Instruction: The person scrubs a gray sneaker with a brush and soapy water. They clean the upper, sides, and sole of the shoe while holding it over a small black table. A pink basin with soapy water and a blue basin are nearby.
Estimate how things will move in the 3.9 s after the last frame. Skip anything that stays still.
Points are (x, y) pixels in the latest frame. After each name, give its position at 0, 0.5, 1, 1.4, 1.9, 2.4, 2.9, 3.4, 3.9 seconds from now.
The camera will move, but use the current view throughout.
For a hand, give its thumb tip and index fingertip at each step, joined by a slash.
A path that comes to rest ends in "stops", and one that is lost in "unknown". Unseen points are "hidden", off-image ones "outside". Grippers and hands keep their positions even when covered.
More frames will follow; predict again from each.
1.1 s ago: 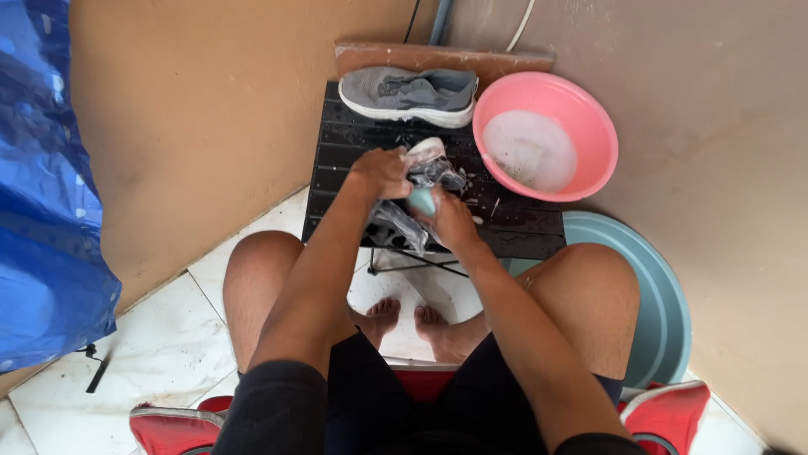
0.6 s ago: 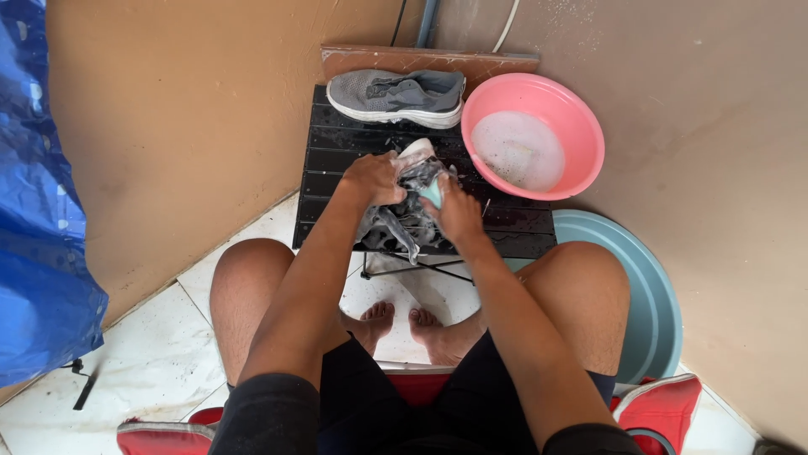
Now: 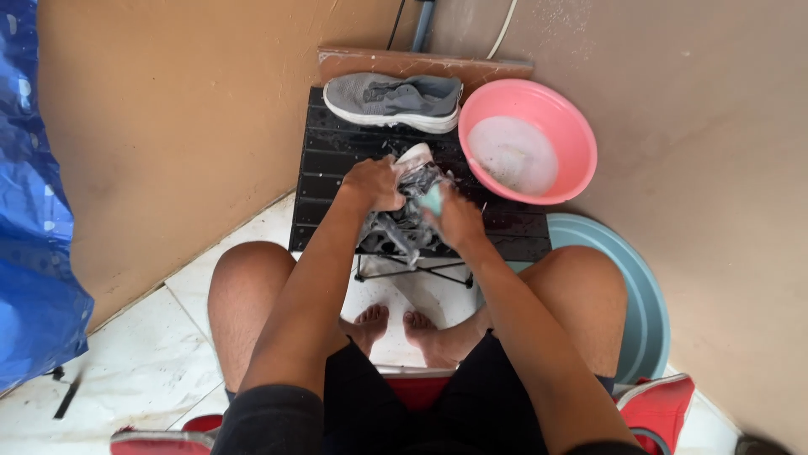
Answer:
light blue scrub brush: (432, 200) (419, 206) (402, 216) (400, 212) (418, 199) (397, 210) (419, 198) (395, 215) (426, 195)
left hand: (403, 199)/(407, 166) (401, 194)/(403, 166) (397, 197)/(391, 161) (404, 184)/(406, 164) (402, 187)/(405, 160) (403, 182)/(407, 152) (403, 188)/(403, 159) (403, 187)/(396, 159) (405, 190)/(392, 165)
right hand: (421, 214)/(440, 187) (409, 218)/(430, 190) (406, 227)/(406, 204) (415, 231)/(408, 208) (404, 216)/(427, 190) (410, 230)/(403, 203) (413, 208)/(434, 183) (404, 237)/(402, 211) (418, 209)/(442, 187)

